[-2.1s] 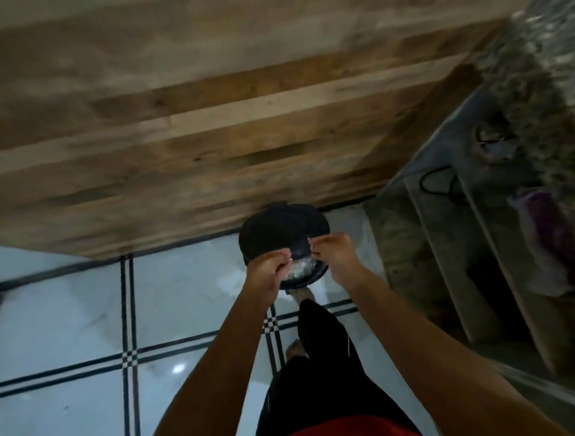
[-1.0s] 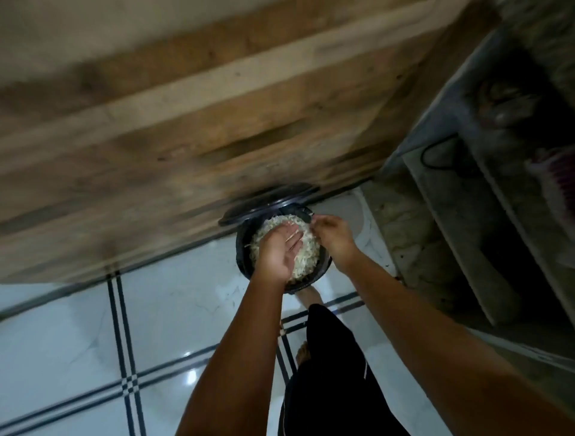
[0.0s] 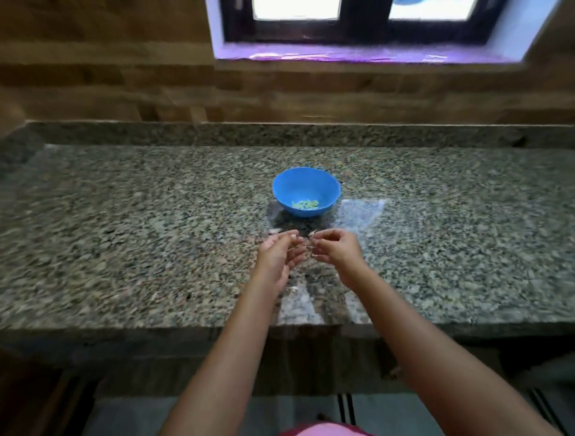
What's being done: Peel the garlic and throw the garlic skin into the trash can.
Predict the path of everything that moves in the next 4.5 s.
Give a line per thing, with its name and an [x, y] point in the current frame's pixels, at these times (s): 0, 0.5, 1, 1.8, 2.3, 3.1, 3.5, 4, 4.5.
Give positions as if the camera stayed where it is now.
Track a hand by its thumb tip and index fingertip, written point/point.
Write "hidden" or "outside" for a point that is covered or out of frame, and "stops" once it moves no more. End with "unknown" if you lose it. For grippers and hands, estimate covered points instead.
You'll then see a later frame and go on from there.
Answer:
left hand: [294, 237]/[297, 232] [312, 231]/[315, 229] [315, 231]/[320, 228] [308, 232]/[313, 229] [298, 232]/[305, 229] [302, 285]/[300, 277] [298, 282]/[297, 280] [310, 250]/[312, 250] [305, 270]/[308, 268]
right hand: [314, 243]/[313, 240] [349, 235]/[348, 234] [341, 235]/[340, 239] [340, 237]/[338, 235] [329, 225]/[332, 228] [313, 202]/[322, 214] [315, 235]/[321, 247] [317, 245]/[315, 246] [333, 261]/[329, 267]

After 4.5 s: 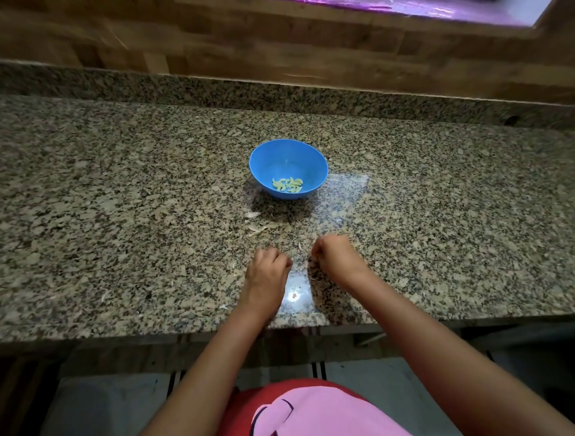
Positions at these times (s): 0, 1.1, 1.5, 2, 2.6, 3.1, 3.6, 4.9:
left hand: [286, 263]/[289, 259] [302, 234]/[301, 240] [300, 232]/[302, 237] [300, 227]/[299, 231] [292, 236]/[296, 235] [296, 233]/[300, 228] [296, 232]/[302, 231] [305, 232]/[305, 239]
right hand: [318, 252]/[313, 258] [307, 238]/[306, 244] [308, 242]/[303, 245] [304, 232]/[310, 243] [312, 237]/[321, 243] [299, 236]/[303, 232] [305, 239]/[301, 237] [323, 229]/[322, 227]

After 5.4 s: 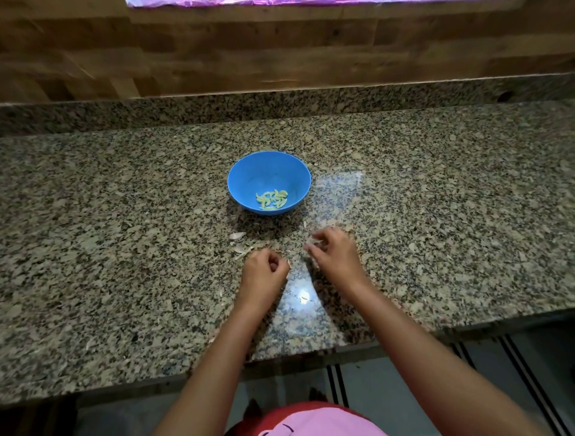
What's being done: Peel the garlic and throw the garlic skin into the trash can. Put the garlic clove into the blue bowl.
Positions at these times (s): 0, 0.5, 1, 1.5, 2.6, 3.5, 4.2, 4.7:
left hand: [283, 258]/[282, 262] [264, 261]/[267, 266] [261, 262]/[263, 265] [235, 277]/[238, 282] outside outside outside outside
right hand: [304, 243]/[310, 233] [274, 269]/[271, 244] [282, 265]/[271, 256] [246, 292]/[252, 252] outside outside outside outside

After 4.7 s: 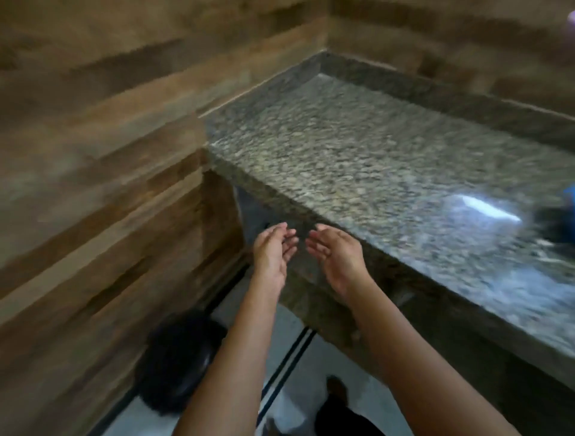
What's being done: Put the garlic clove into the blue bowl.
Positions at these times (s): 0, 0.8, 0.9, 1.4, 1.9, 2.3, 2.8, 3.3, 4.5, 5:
left hand: [284, 229]/[287, 226] outside outside outside [563, 261]/[557, 251] [556, 255]/[555, 257] outside outside/[573, 257] outside outside
right hand: [317, 233]/[314, 229] outside outside outside outside outside outside outside outside outside

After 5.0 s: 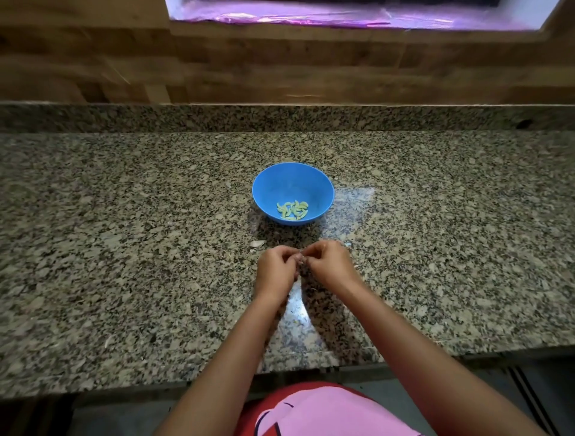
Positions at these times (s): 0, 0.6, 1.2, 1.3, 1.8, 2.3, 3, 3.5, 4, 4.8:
small garlic clove: [301, 258] [301, 254] [303, 261] [301, 260] [307, 260] [300, 267] [302, 275] [298, 270] hidden hidden
left hand: [296, 252]/[297, 252] [298, 248]/[298, 249] [299, 255]/[302, 260] [298, 253]/[299, 260] [300, 255]/[303, 259] [298, 263]/[301, 271] [298, 263]/[301, 273] [298, 267]/[297, 269] [299, 267]/[296, 267] [196, 326]/[206, 329]
right hand: [302, 254]/[300, 253] [301, 253]/[302, 256] [306, 268]/[303, 270] [302, 262]/[305, 269] [313, 257]/[314, 263] [315, 268]/[319, 273] [303, 277]/[305, 283] [309, 269]/[312, 274] [323, 258]/[326, 253] [220, 321]/[225, 335]

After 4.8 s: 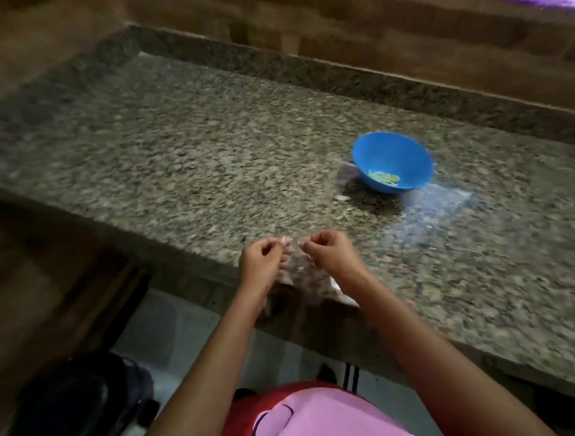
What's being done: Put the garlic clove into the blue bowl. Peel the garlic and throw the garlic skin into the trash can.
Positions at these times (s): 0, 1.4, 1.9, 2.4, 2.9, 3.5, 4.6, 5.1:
small garlic clove: hidden hidden hidden hidden hidden hidden [368, 208] [378, 217]
left hand: [283, 239]/[289, 244] outside [26, 268]/[25, 264] [335, 185]/[339, 185] [371, 199]/[378, 198] [361, 194]/[368, 193] [369, 203]/[356, 195] [375, 251]/[374, 231]
right hand: [301, 243]/[306, 252] [2, 401]/outside [55, 261]/[47, 262] [360, 195]/[362, 196] [404, 214]/[407, 221] [413, 161]/[405, 165] [368, 210]/[364, 209] [393, 238]/[389, 242]

